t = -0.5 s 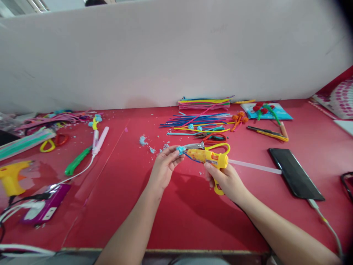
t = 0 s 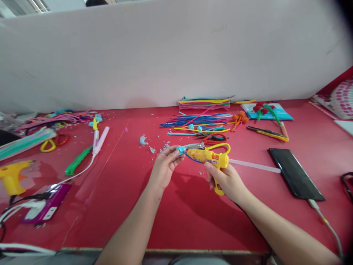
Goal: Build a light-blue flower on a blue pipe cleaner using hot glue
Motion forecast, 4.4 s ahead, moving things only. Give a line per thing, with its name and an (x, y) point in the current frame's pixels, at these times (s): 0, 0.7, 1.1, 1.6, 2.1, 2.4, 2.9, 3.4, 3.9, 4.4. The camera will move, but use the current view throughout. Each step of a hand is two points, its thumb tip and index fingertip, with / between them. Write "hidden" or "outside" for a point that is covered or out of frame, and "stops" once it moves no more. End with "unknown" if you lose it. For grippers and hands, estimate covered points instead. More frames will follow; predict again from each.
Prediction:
yellow hot glue gun: (212, 158) (212, 158) (211, 160) (186, 185) stops
light-blue flower on blue pipe cleaner: (181, 150) (181, 150) (181, 149) (167, 143) (176, 147) (181, 149) (197, 170) (198, 172) (197, 170) (194, 160)
left hand: (179, 153)/(178, 148) (179, 152)/(178, 149) (180, 152)/(178, 147) (167, 146)/(164, 143) (176, 149)/(173, 145) (179, 151)/(178, 147) (196, 168)/(197, 165) (197, 169)/(198, 167) (198, 169)/(198, 167) (191, 167)/(192, 159)
right hand: (204, 164)/(211, 180) (204, 164)/(212, 180) (202, 166)/(211, 180) (196, 192)/(189, 183) (220, 167)/(215, 168) (220, 159)/(213, 156) (205, 170)/(201, 170) (203, 169)/(200, 169) (203, 170)/(201, 173) (209, 164)/(207, 167)

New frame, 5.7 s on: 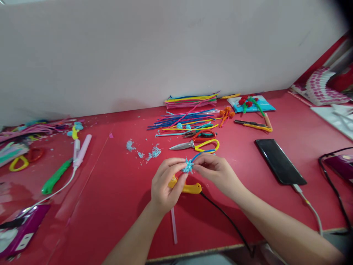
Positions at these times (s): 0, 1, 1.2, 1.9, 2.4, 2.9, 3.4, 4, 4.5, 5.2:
light-blue flower on blue pipe cleaner: (189, 166) (188, 167) (190, 167) (190, 167) (189, 167) (189, 167) (188, 165) (173, 156) (167, 154) (161, 153)
left hand: (183, 174)/(188, 167) (188, 173)/(186, 159) (189, 173)/(189, 161) (190, 173)/(187, 163) (190, 174)/(187, 163) (190, 173)/(187, 163) (188, 170)/(185, 162) (170, 160)/(169, 155) (163, 157)/(163, 155) (157, 155)/(157, 154)
right hand: (194, 167)/(195, 171) (196, 166)/(195, 167) (195, 165)/(195, 168) (196, 165)/(196, 169) (195, 164)/(195, 169) (195, 165)/(195, 168) (195, 163)/(195, 165) (200, 148)/(200, 146) (197, 149)/(197, 143) (197, 149)/(197, 142)

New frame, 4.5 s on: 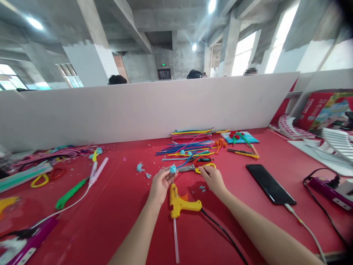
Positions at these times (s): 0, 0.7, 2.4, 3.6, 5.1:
yellow hot glue gun: (179, 203) (179, 203) (179, 203) (179, 203) (196, 185)
light-blue flower on blue pipe cleaner: (174, 169) (170, 169) (170, 172) (158, 152) (166, 167)
left hand: (171, 172)/(171, 170) (166, 171)/(166, 169) (166, 176)/(165, 171) (152, 154)/(153, 150) (163, 166)/(163, 167)
right hand: (198, 169)/(198, 165) (198, 169)/(198, 164) (171, 121)/(163, 116) (180, 121)/(181, 118) (197, 190)/(195, 187)

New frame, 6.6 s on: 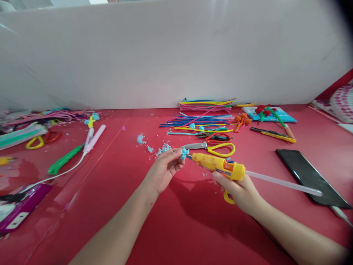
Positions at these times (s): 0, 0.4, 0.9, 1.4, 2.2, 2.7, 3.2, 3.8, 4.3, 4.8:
yellow hot glue gun: (222, 166) (222, 165) (221, 165) (220, 166) (192, 190) stops
light-blue flower on blue pipe cleaner: (185, 154) (185, 154) (184, 154) (184, 152) (177, 145) (183, 151) (186, 158) (191, 166) stops
left hand: (182, 152)/(182, 154) (182, 151)/(182, 155) (182, 152)/(181, 154) (183, 152)/(182, 152) (171, 146)/(173, 147) (180, 150)/(179, 152) (183, 152)/(181, 159) (191, 158)/(191, 165) (194, 161)/(194, 167) (193, 159)/(191, 168)
right hand: (213, 173)/(214, 181) (213, 172)/(209, 177) (213, 172)/(221, 186) (211, 173)/(219, 184) (232, 168)/(226, 168) (223, 174)/(219, 178) (203, 153)/(197, 156) (206, 162)/(209, 168) (205, 167)/(211, 174) (200, 163)/(204, 171)

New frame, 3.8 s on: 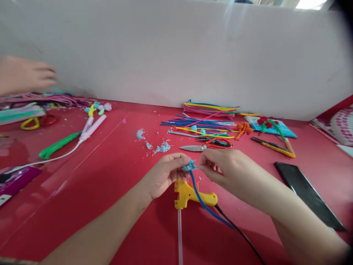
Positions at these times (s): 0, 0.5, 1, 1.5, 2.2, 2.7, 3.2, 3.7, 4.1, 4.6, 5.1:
light-blue flower on blue pipe cleaner: (190, 167) (191, 169) (189, 168) (186, 154) (186, 154) (186, 155) (186, 155) (186, 152) (191, 156) (216, 152) (206, 146)
left hand: (191, 159)/(190, 166) (194, 162)/(193, 169) (193, 160)/(190, 169) (185, 157)/(184, 149) (187, 164)/(187, 152) (185, 164)/(184, 153) (185, 163)/(184, 154) (186, 158)/(183, 150) (185, 154)/(185, 147) (186, 156)/(183, 168) (194, 165)/(197, 161)
right hand: (206, 165)/(208, 171) (205, 170)/(211, 178) (200, 165)/(203, 174) (209, 156)/(210, 160) (195, 157)/(194, 161) (194, 157)/(192, 162) (194, 157)/(193, 163) (202, 145)/(200, 151) (201, 160)/(195, 162) (218, 154)/(209, 151) (204, 159)/(203, 166)

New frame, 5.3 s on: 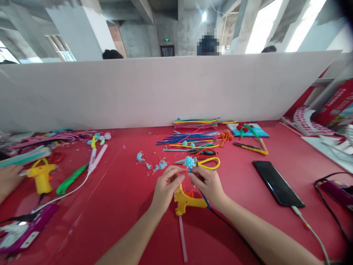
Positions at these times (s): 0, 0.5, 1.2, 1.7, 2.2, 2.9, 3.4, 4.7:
light-blue flower on blue pipe cleaner: (190, 163) (201, 145) (192, 157) (204, 150) (201, 152) (220, 141) (228, 141) (187, 137)
left hand: (183, 177)/(186, 174) (181, 170)/(179, 176) (185, 171)/(189, 173) (175, 168)/(176, 178) (187, 164)/(189, 160) (171, 161)/(171, 178) (175, 168)/(174, 171) (182, 150)/(187, 147)
right hand: (189, 175)/(191, 182) (202, 155)/(198, 164) (193, 170)/(195, 180) (203, 163)/(197, 166) (202, 164)/(197, 169) (218, 151)/(212, 153) (224, 149)/(219, 150) (189, 145)/(190, 146)

